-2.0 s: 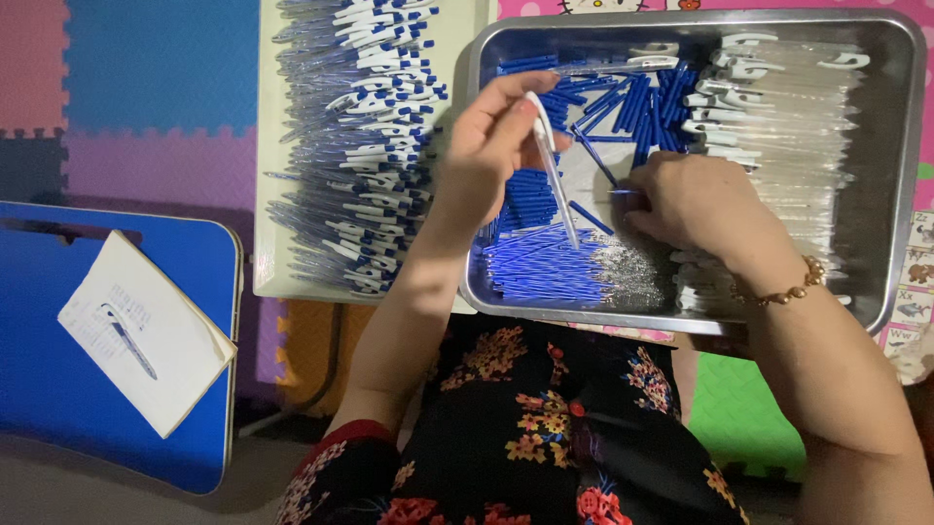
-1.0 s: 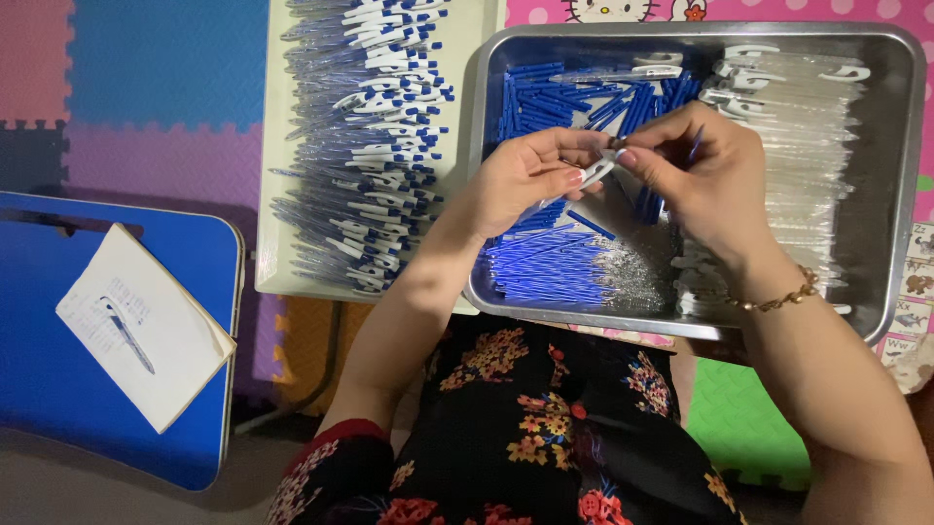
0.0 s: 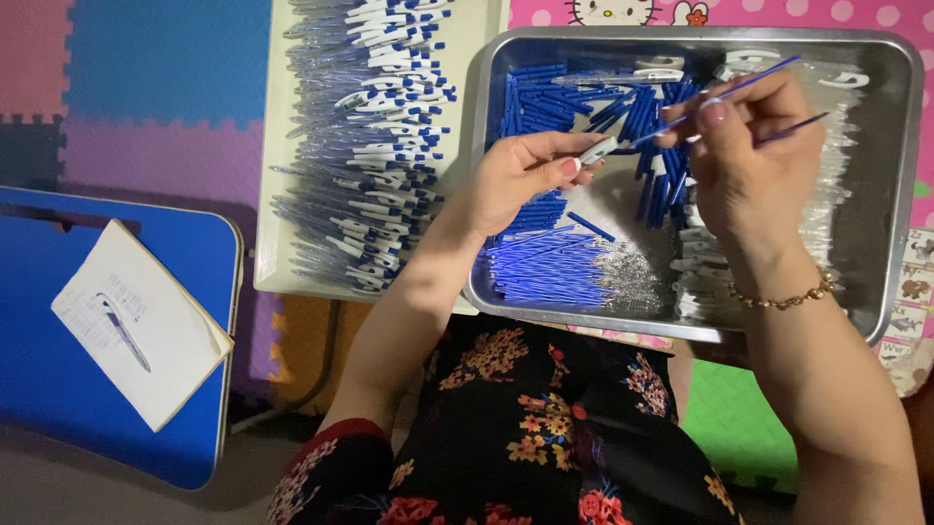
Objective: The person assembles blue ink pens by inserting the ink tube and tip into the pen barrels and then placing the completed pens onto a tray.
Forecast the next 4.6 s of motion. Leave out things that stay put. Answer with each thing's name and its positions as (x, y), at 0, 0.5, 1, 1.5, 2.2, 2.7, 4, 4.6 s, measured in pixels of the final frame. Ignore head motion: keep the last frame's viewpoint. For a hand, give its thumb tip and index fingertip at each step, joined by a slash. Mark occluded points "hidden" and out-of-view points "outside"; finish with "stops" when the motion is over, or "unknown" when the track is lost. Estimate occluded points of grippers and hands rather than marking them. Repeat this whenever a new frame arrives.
clear pen barrel with white clip: (578, 163) (578, 165) (569, 160) (564, 158) (573, 166) (579, 171) (590, 181) (594, 186)
thin blue ink tube: (788, 130) (777, 138) (645, 147) (676, 143) (741, 135) (701, 132) (732, 130) (738, 130)
blue plastic pen plunger: hidden hidden hidden hidden (657, 123) (639, 139) (645, 138) (652, 148)
left hand: (575, 169)/(596, 140) (575, 170)/(597, 143) (570, 164)/(590, 132) (568, 157)/(586, 124) (575, 169)/(598, 142) (581, 173)/(600, 148) (586, 186)/(607, 165) (587, 193)/(610, 177)
right hand: (707, 105)/(722, 101) (701, 106)/(710, 103) (626, 152)/(626, 138) (647, 119)/(649, 93) (653, 120)/(668, 118) (633, 129)/(659, 142) (646, 130)/(655, 134) (650, 148)/(654, 146)

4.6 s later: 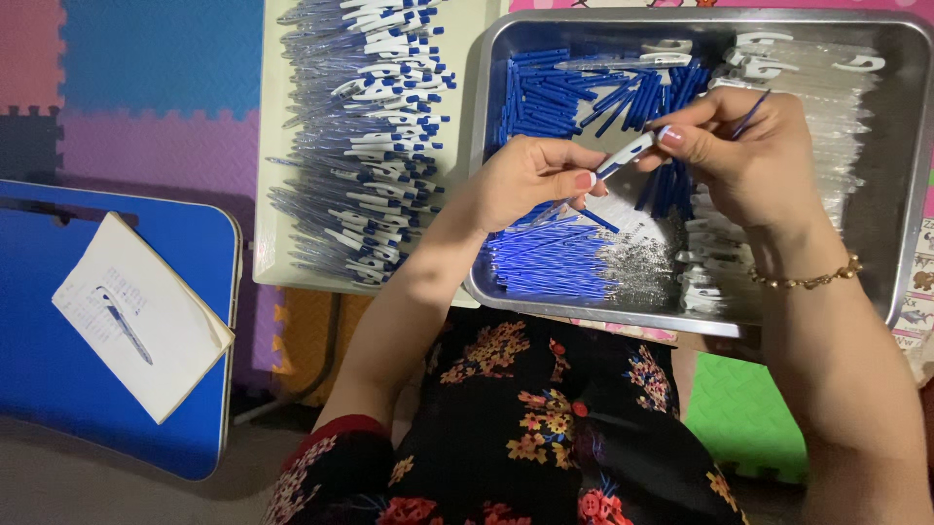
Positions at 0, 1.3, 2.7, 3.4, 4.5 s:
right hand: (656, 134)/(660, 133) (655, 128)/(666, 136) (661, 128)/(657, 113) (661, 129)/(659, 124) (654, 129)/(663, 132)

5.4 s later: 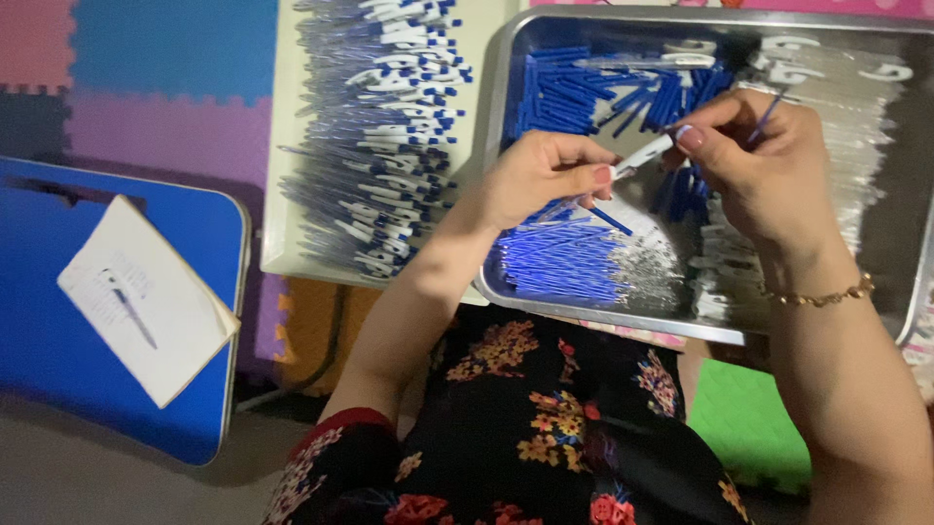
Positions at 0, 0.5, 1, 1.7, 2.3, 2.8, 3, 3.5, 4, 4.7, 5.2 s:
clear pen barrel with white clip: (614, 172) (412, 67) hidden hidden hidden hidden hidden hidden hidden hidden hidden
clear pen barrel with white clip: hidden hidden hidden hidden hidden (666, 155) (617, 136) (578, 126) (603, 158) (596, 148) (587, 143)
thin blue ink tube: (765, 118) (782, 115) (746, 117) (632, 172) (767, 109) (734, 126) (719, 134) (670, 147) (740, 145) (660, 163) (669, 157)
left hand: (608, 177)/(624, 169) (419, 83)/(415, 59) (361, 85)/(359, 41) (581, 193)/(577, 186) (550, 213)/(548, 210) (664, 181)/(677, 96) (613, 150)/(634, 123) (579, 126)/(598, 113) (604, 159)/(632, 144) (601, 148)/(616, 121) (591, 141)/(606, 114)
right hand: (679, 130)/(686, 135) (712, 115)/(718, 121) (695, 113)/(698, 110) (631, 193)/(639, 175) (739, 149)/(766, 127) (712, 127)/(735, 116) (658, 140)/(668, 128) (636, 168)/(656, 150) (662, 130)/(686, 125) (625, 179)/(631, 173) (632, 192)/(631, 162)

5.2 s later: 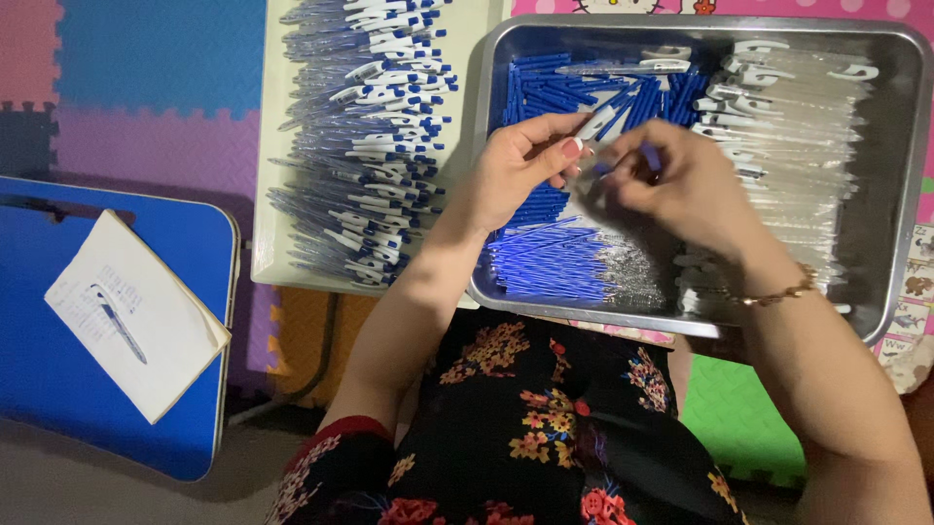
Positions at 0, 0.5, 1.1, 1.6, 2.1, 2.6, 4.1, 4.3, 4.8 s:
thin blue ink tube: (651, 157) (628, 184) (568, 232) (562, 237) (562, 235) (803, 131) (606, 171) (650, 144) (654, 142)
blue plastic pen plunger: (605, 217) (605, 217) (605, 217) (605, 217) (605, 217) (605, 217) hidden (608, 181) (612, 149)
right hand: (617, 193)/(615, 164) (596, 215)/(581, 193) (557, 248)/(569, 234) (555, 249)/(563, 236) (557, 251)/(563, 237) (712, 101)/(722, 100) (595, 195)/(607, 174) (625, 172)/(633, 155) (622, 171)/(627, 146)

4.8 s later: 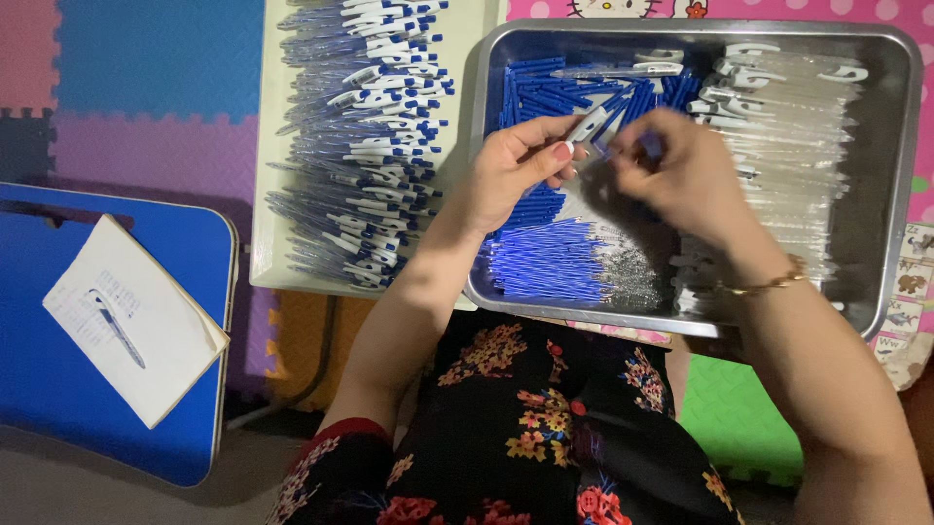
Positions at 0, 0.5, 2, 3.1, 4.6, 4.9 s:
clear pen barrel with white clip: (565, 146) (583, 164) (585, 170) (602, 162) hidden hidden
thin blue ink tube: (651, 144) (760, 123) (735, 127) (749, 122) (722, 129) (753, 119)
blue plastic pen plunger: (609, 150) (673, 119) (644, 137) (666, 124) hidden hidden
left hand: (571, 149)/(583, 120) (584, 171)/(604, 138) (586, 172)/(608, 148) (589, 176)/(609, 158) (363, 105)/(361, 66) (365, 105)/(363, 55)
right hand: (619, 173)/(624, 148) (671, 123)/(690, 95) (656, 123)/(670, 135) (667, 115)/(674, 128) (667, 106)/(672, 125) (696, 91)/(695, 113)

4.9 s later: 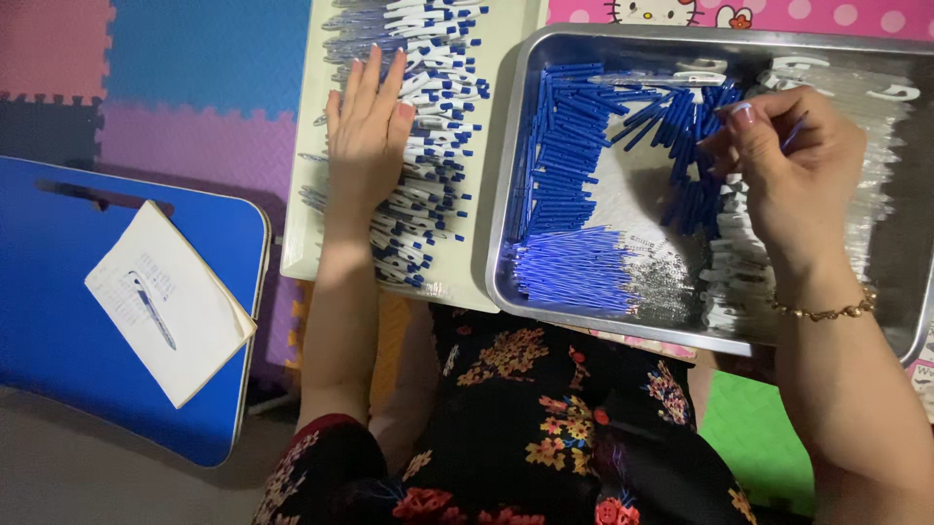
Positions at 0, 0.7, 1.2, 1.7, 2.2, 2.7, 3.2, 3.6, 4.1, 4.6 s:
clear pen barrel with white clip: (660, 79) (660, 79) (660, 79) (670, 81) (677, 69) (630, 139) (627, 140) (626, 143) (628, 143) (631, 156)
thin blue ink tube: (794, 133) (799, 118) (726, 124) (705, 143) (616, 228) (617, 229) (618, 233) (639, 230) (628, 234) (827, 138)
left hand: (400, 107)/(400, 58) (609, 187)/(632, 163) (616, 149)/(632, 148) (645, 85)/(662, 61) (657, 83)/(649, 76) (615, 154)/(632, 123) (614, 156)/(632, 110) (620, 156)/(636, 126) (619, 157)/(634, 130) (620, 178)/(637, 149)
right hand: (735, 102)/(733, 124) (768, 132)/(789, 139) (736, 141)/(751, 135) (697, 157)/(714, 139) (608, 253)/(605, 235) (608, 251)/(602, 236) (616, 266)/(620, 258) (623, 264)/(623, 258) (623, 269)/(626, 257) (721, 128)/(762, 114)

